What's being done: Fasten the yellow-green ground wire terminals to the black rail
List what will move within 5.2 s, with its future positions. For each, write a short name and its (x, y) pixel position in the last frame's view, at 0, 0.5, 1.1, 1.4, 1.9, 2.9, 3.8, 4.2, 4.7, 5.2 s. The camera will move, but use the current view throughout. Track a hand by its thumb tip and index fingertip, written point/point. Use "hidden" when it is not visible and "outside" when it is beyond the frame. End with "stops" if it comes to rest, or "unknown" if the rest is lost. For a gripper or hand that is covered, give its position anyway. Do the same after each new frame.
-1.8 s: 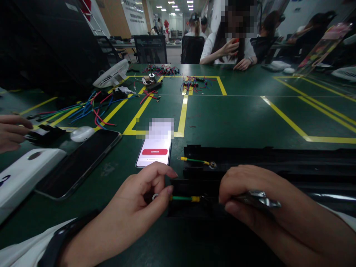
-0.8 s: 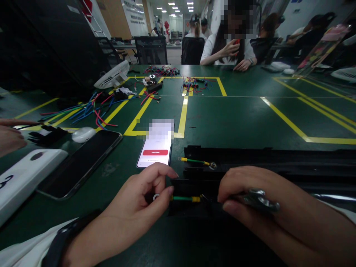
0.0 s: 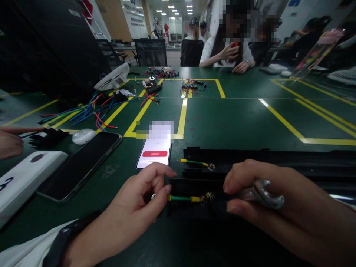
silver open-end wrench: (248, 194) (247, 192) (252, 186) (251, 192) (246, 196) (250, 191) (245, 199) (268, 191) (248, 190) (244, 187)
left hand: (169, 185)/(174, 179) (169, 183)/(173, 178) (169, 182)/(174, 179) (169, 183)/(173, 179) (168, 183)/(173, 179) (169, 183)/(173, 178) (171, 182)/(172, 177) (169, 182)/(172, 175) (170, 181)/(173, 171) (170, 179)/(172, 171)
right hand: (225, 204)/(229, 201) (230, 200)/(224, 203) (227, 199)/(232, 197) (227, 202)/(230, 202) (229, 201)/(221, 200) (229, 199)/(232, 195) (229, 205)/(217, 213) (238, 199)/(242, 204) (226, 197)/(225, 195) (227, 194)/(220, 197)

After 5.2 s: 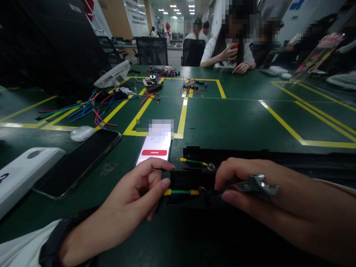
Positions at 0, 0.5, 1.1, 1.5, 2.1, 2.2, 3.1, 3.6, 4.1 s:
silver open-end wrench: (244, 187) (257, 170) (244, 187) (246, 194) (246, 186) (245, 187) (254, 182) (242, 189) (247, 191)
right hand: (227, 193)/(219, 196) (231, 185)/(230, 186) (225, 193)/(220, 197) (213, 189)/(210, 185) (225, 197)/(223, 197) (225, 199)/(223, 197) (230, 191)/(227, 196) (223, 199)/(223, 199) (227, 199)/(220, 205)

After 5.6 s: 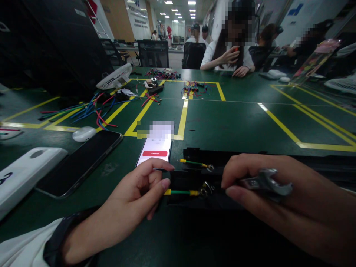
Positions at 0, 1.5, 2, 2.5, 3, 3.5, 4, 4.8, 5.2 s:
silver open-end wrench: (253, 183) (239, 190) (237, 190) (252, 179) (242, 190) (257, 179) (238, 191) (253, 179) (242, 194)
right hand: (228, 190)/(227, 196) (222, 198)/(218, 197) (223, 195)/(214, 200) (229, 188)/(232, 197) (226, 198)/(219, 200) (232, 187)/(234, 196) (221, 198)/(219, 199) (228, 184)/(227, 187) (223, 196)/(219, 197)

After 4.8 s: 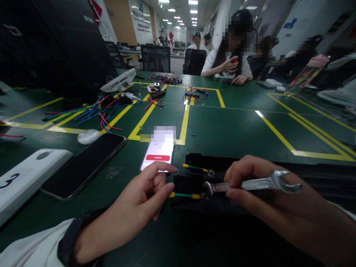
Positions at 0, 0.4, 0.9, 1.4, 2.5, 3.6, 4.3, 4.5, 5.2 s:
silver open-end wrench: (251, 185) (242, 199) (241, 193) (239, 196) (242, 199) (239, 194) (245, 190) (254, 180) (239, 192)
right hand: (229, 190)/(229, 192) (224, 200)/(221, 202) (223, 196)/(223, 199) (226, 199)/(222, 207) (225, 199)/(226, 202) (224, 198)/(227, 201) (233, 194)/(228, 202) (235, 187)/(235, 192) (224, 196)/(221, 200)

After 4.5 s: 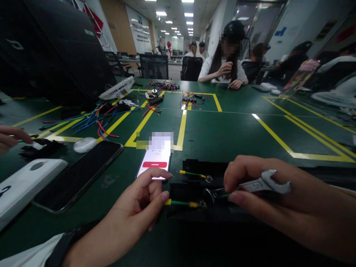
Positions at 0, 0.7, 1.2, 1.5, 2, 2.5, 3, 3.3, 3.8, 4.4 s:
silver open-end wrench: (249, 187) (235, 200) (248, 189) (236, 201) (234, 202) (237, 200) (235, 203) (241, 199) (232, 204) (253, 193)
right hand: (230, 195)/(231, 200) (220, 205)/(217, 210) (226, 199)/(231, 207) (219, 208)/(221, 210) (221, 207)/(219, 217) (219, 207)/(224, 212) (220, 208)/(221, 216) (225, 201)/(223, 213) (216, 212)/(220, 212) (229, 196)/(229, 210)

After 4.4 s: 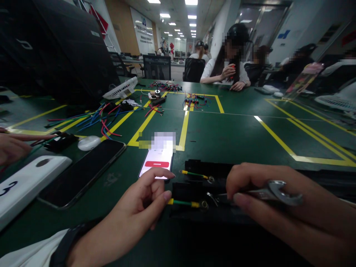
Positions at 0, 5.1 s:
silver open-end wrench: (256, 194) (237, 201)
right hand: (231, 196)/(232, 210) (231, 209)/(231, 200)

